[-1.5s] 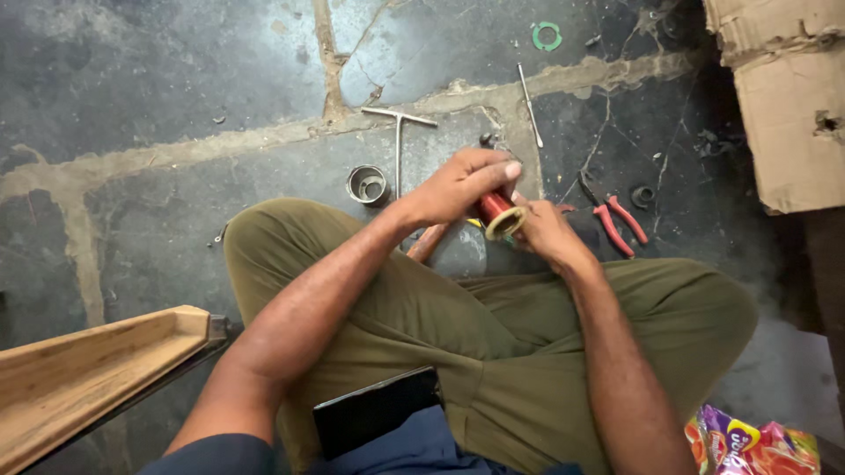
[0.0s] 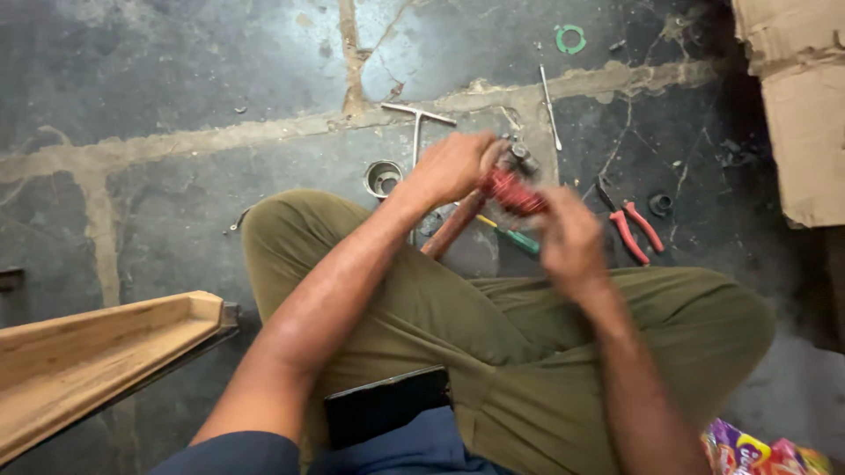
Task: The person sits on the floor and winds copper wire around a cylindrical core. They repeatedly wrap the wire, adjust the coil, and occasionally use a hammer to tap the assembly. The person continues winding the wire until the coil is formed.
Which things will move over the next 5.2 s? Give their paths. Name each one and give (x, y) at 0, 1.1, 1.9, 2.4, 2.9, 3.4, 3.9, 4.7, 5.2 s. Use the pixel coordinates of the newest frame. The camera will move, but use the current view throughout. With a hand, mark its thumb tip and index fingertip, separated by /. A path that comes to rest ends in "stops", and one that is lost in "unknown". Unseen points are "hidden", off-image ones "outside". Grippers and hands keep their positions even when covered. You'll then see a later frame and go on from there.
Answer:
cream flanged spool wound with copper wire: (491, 169) (504, 175) (482, 133) (509, 228) (508, 160) (507, 159) (518, 188) (522, 210) (502, 161)
loose bundle of red copper wire: (516, 194) (476, 230) (481, 211) (579, 168) (522, 209) (531, 192) (557, 177) (608, 148) (549, 197)
left hand: (506, 147)/(496, 152) (509, 136)/(498, 142) (474, 89)/(480, 118) (528, 207)/(515, 204) (503, 118)/(508, 139) (508, 116)/(509, 144) (528, 150)/(515, 170) (542, 180)/(530, 180) (503, 123)/(493, 126)
right hand: (536, 214)/(538, 187) (498, 241)/(497, 229) (497, 227)/(499, 205) (590, 183)/(577, 193) (536, 218)/(532, 213) (537, 206)/(533, 202) (546, 198)/(548, 195) (621, 160)/(634, 154) (578, 211)/(582, 202)

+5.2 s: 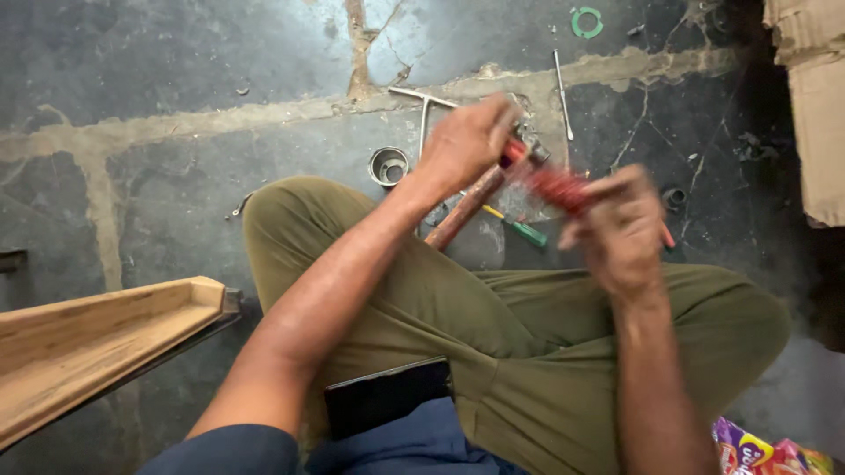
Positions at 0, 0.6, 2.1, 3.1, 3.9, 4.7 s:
cream flanged spool wound with copper wire: (512, 150) (501, 140) (538, 208) (509, 108) (544, 175) (555, 166)
loose bundle of red copper wire: (560, 189) (514, 212) (596, 144) (571, 153) (623, 140) hidden
left hand: (514, 111)/(504, 114) (498, 104)/(490, 109) (566, 179)/(548, 180) (525, 97)/(499, 89) (551, 187)/(535, 159) (550, 179)/(540, 149)
right hand: (589, 204)/(594, 196) (550, 223)/(557, 207) (617, 163)/(633, 158) (596, 164)/(595, 163) (650, 148)/(648, 134) (588, 176)/(585, 148)

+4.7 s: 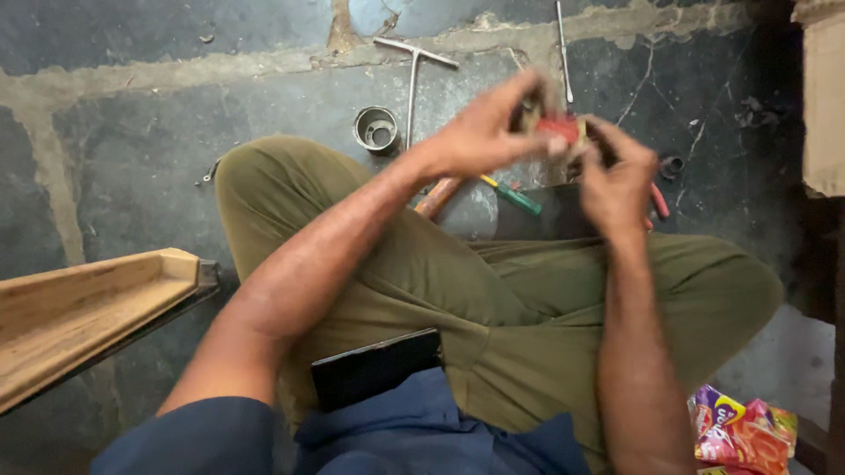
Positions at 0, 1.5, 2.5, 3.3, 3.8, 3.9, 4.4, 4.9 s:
cream flanged spool wound with copper wire: (556, 129) (549, 136) (518, 104) (515, 94) (517, 135) (530, 142) (545, 140) (563, 126)
loose bundle of red copper wire: hidden (586, 116) (537, 133) (526, 120) (527, 107) (529, 116) (511, 108) (524, 96)
left hand: (549, 144)/(540, 110) (543, 157)/(537, 111) (517, 100)/(519, 58) (530, 113)/(547, 74) (523, 171)/(528, 71) (530, 183)/(522, 85) (517, 117)/(512, 113) (529, 109)/(532, 95)
right hand: (587, 141)/(586, 110) (605, 126)/(605, 117) (560, 140)/(551, 128) (511, 158)/(518, 134) (545, 126)/(546, 112) (562, 117)/(551, 112) (555, 120)/(542, 110) (587, 104)/(576, 121)

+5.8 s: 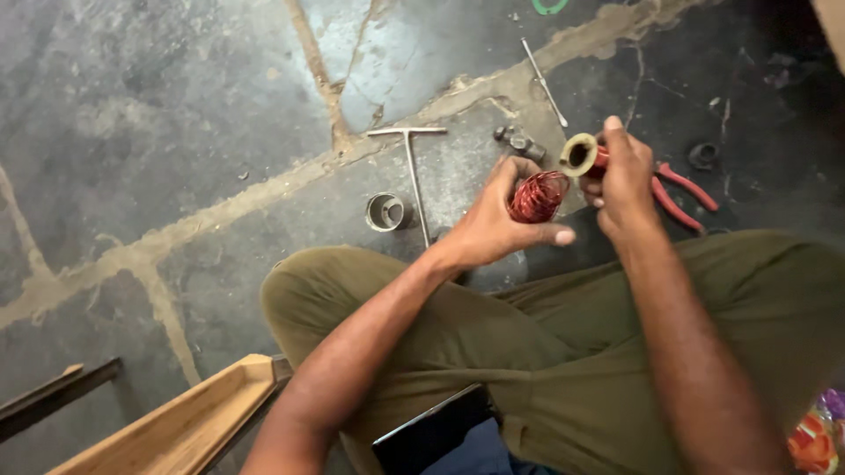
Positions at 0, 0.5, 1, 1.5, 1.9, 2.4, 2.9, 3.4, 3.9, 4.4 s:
cream flanged spool wound with copper wire: (591, 158) (602, 148) (585, 159) (585, 171) (549, 171) (566, 172) (577, 171) (597, 166) (542, 220) (588, 178)
loose bundle of red copper wire: (537, 198) (496, 140) (527, 181) (557, 231) (524, 195) (531, 177) (534, 176) (561, 223) (518, 157) (544, 194)
left hand: (563, 234)/(541, 179) (513, 150)/(494, 126) (564, 206)/(545, 170) (558, 256)/(541, 196) (529, 208)/(509, 177) (528, 202)/(521, 154) (526, 198)/(516, 169) (558, 227)/(548, 190) (486, 129)/(481, 132) (532, 164)/(509, 155)
right hand: (613, 120)/(593, 147) (644, 111)/(595, 135) (633, 114)/(589, 139) (595, 118)/(581, 142) (545, 141)/(550, 136) (556, 147)/(568, 157) (601, 134)/(580, 169) (619, 128)/(608, 157) (547, 183)/(540, 208) (614, 143)/(592, 169)

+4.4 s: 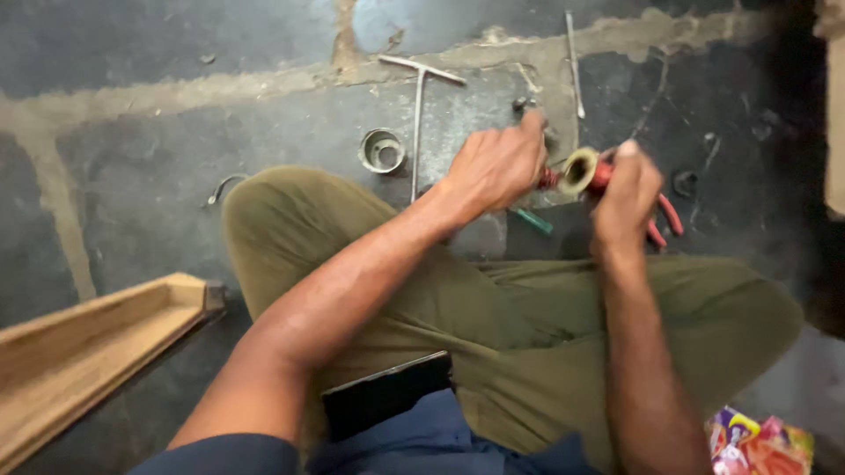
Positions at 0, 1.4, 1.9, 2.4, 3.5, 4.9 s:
cream flanged spool wound with copper wire: (591, 174) (594, 169) (589, 165) (524, 191) (560, 182) (589, 166)
loose bundle of red copper wire: (547, 178) (545, 186) (545, 205) (538, 161) (542, 153) (549, 184)
left hand: (546, 144)/(524, 129) (545, 150)/(528, 137) (552, 157)/(543, 151) (534, 108)/(527, 109) (529, 122)/(511, 117) (548, 139)/(530, 131)
right hand: (628, 146)/(597, 166) (628, 145)/(603, 162) (618, 141)/(593, 160) (551, 174)/(536, 174) (594, 155)/(569, 174) (625, 143)/(596, 162)

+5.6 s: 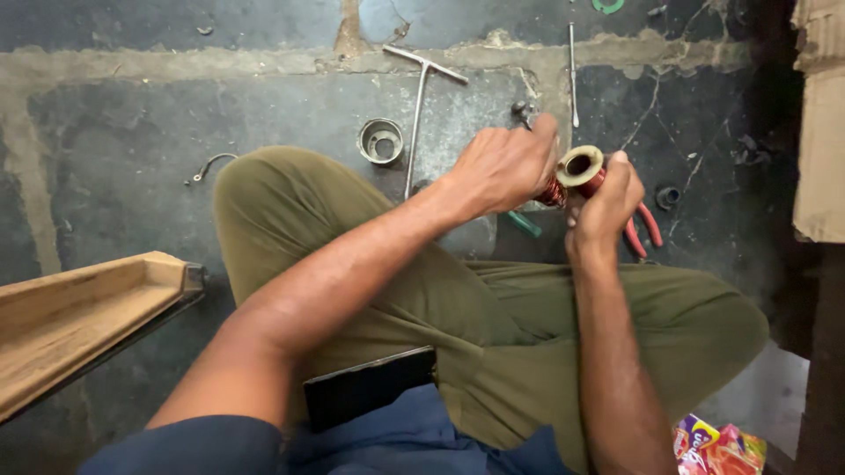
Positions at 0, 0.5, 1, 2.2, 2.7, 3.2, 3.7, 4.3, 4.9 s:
cream flanged spool wound with copper wire: (588, 173) (534, 186) (560, 188) (565, 146) (497, 183) (495, 209) (517, 235) (552, 262) (523, 241)
loose bundle of red copper wire: (549, 191) (534, 150) (559, 125) hidden (529, 95) (545, 173) (587, 203) (602, 221) (644, 301)
left hand: (551, 147)/(534, 136) (523, 93)/(506, 100) (566, 154)/(562, 126) unknown
right hand: (620, 160)/(590, 174) (565, 171)/(556, 176) (599, 165)/(551, 162) (554, 157)/(561, 128) (500, 199)/(494, 175) (524, 166)/(531, 140) (619, 205)/(596, 175) (637, 214)/(618, 182) (709, 255)/(677, 184)

